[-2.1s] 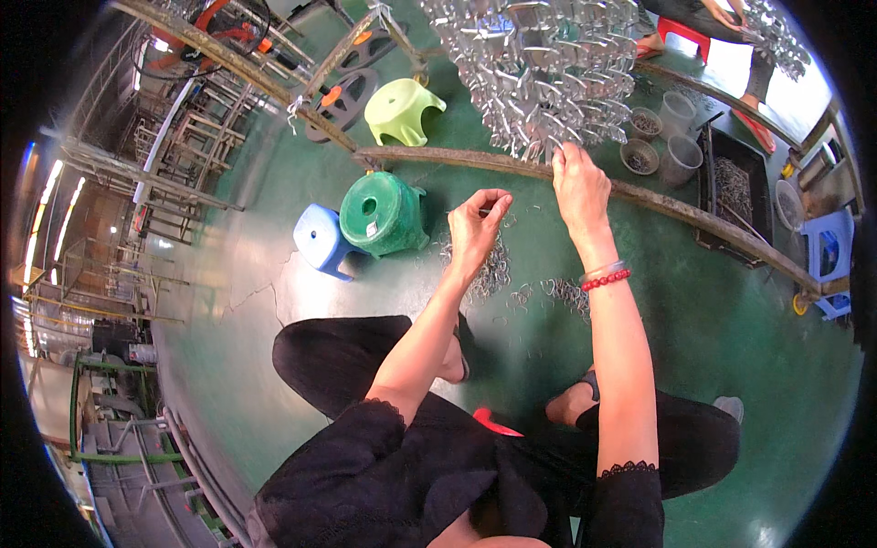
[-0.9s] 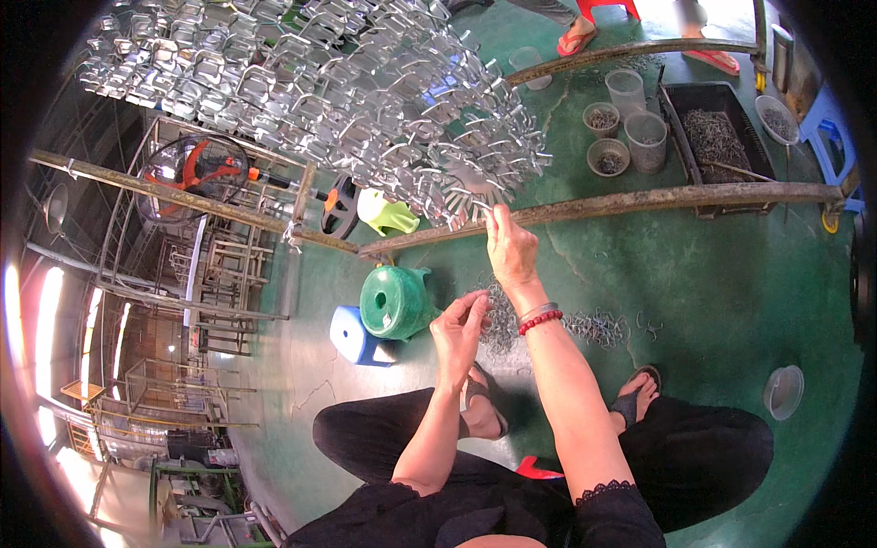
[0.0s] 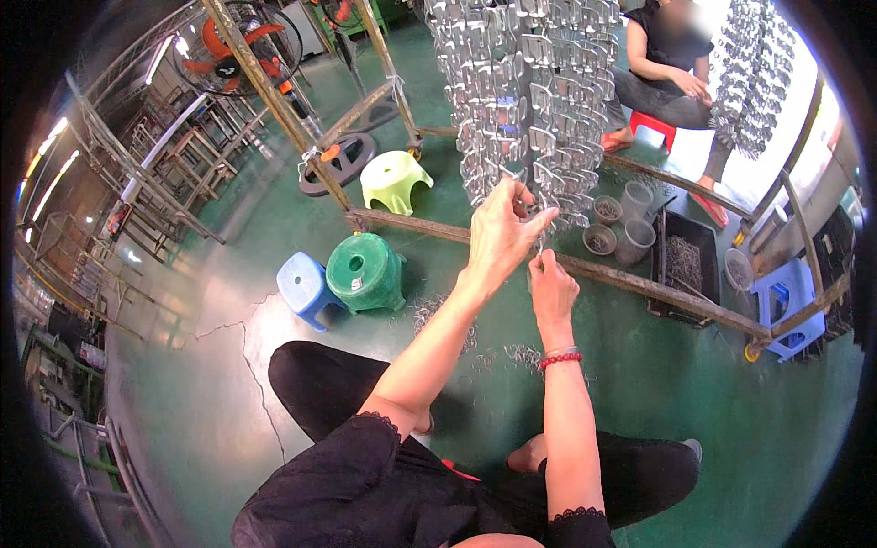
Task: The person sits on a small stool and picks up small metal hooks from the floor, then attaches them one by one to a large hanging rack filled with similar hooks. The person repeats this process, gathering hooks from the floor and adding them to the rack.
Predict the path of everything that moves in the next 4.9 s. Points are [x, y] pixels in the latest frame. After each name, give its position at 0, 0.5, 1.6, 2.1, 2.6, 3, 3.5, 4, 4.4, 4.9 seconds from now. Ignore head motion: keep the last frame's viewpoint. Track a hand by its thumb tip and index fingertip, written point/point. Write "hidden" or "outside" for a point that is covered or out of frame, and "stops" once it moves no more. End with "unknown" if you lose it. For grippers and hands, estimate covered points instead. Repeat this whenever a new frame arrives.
chain of linked metal buckles: [540, 233] [530, 248] [544, 229] [551, 257] [556, 282] [561, 299] [569, 297] [571, 305] [603, 314] [574, 298]
left hand: [548, 212]/[524, 199] [535, 215]/[517, 202] [546, 183]/[535, 175] unknown
right hand: [537, 257]/[545, 263] [539, 274]/[548, 278] [563, 197]/[568, 188] unknown

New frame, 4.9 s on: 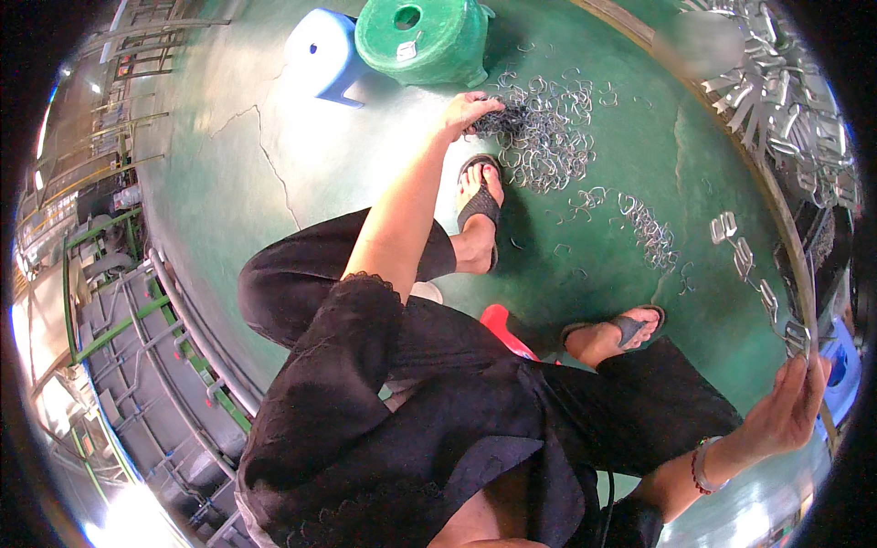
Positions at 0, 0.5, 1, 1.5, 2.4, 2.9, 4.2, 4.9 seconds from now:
chain of linked metal buckles: [758, 281] [759, 312] [757, 358] [778, 310] hidden hidden [815, 213] [776, 200]
small metal hook: hidden hidden [617, 126] [828, 291] hidden hidden hidden hidden
left hand: [500, 107]/[496, 108] [572, 127]/[568, 123] [609, 130]/[612, 135] [803, 302]/[806, 285] unknown
right hand: [799, 364]/[807, 353] [797, 389]/[806, 379] [786, 392]/[794, 390] [800, 317]/[805, 313] unknown

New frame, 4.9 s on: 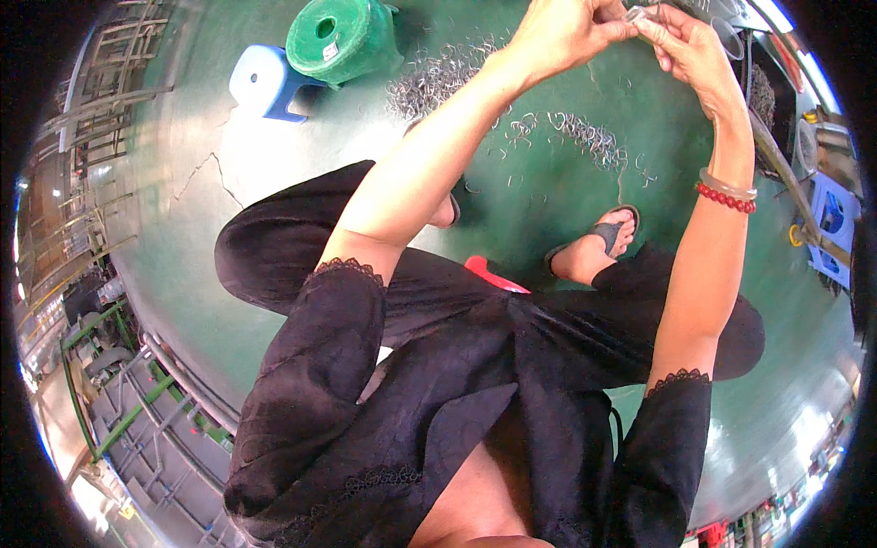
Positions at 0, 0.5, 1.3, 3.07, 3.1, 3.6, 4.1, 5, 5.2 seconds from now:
chain of linked metal buckles: [637, 16] [626, 12] [609, 5] [682, 23] [681, 20] outside outside [680, 1] [674, 1]
left hand: [636, 29]/[617, 21] [652, 33]/[636, 28] [632, 167]/[636, 168] [656, 57]/[660, 64] [656, 54]/[661, 61] [616, 7]/[625, 15] outside [625, 1]/[635, 7] [624, 4]/[634, 9]
right hand: [644, 24]/[641, 23] [662, 22]/[662, 30] [613, 27]/[624, 12] [669, 48]/[676, 52] [668, 45]/[674, 49] [653, 4]/[662, 12] outside [667, 4]/outside [667, 15]/[675, 10]

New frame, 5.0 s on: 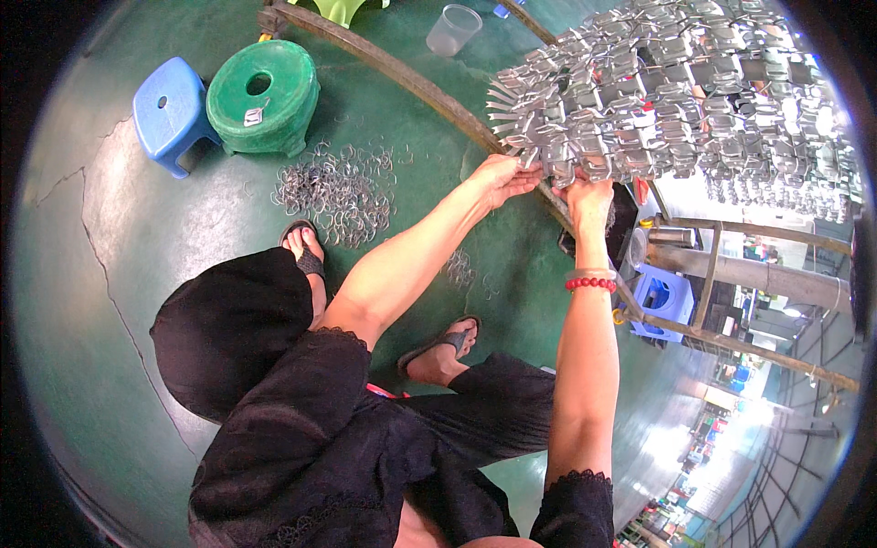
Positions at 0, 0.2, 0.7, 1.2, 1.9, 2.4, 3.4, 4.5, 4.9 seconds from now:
right hand: [568, 170]/[573, 164] [562, 178]/[569, 173] [553, 171]/[560, 173] [563, 178]/[567, 181] [556, 178]/[565, 179] [560, 176]/[559, 185] [557, 182]/[563, 171] [563, 181]/[556, 192] [562, 177]/[555, 185]

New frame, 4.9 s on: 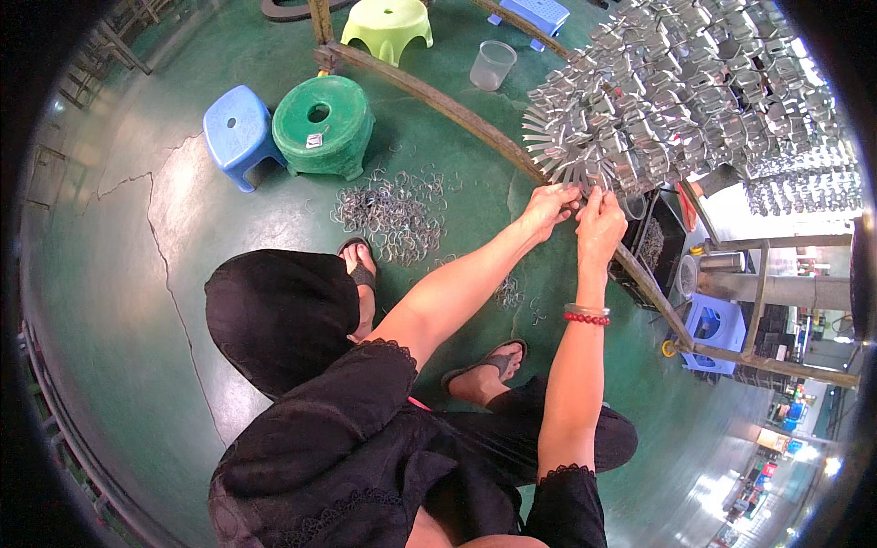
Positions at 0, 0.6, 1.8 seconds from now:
left hand: [575, 190]/[580, 189] [567, 203]/[571, 203] [493, 226]/[485, 226]
right hand: [596, 191]/[592, 201] [598, 186]/[595, 197] [565, 163]/[571, 162]

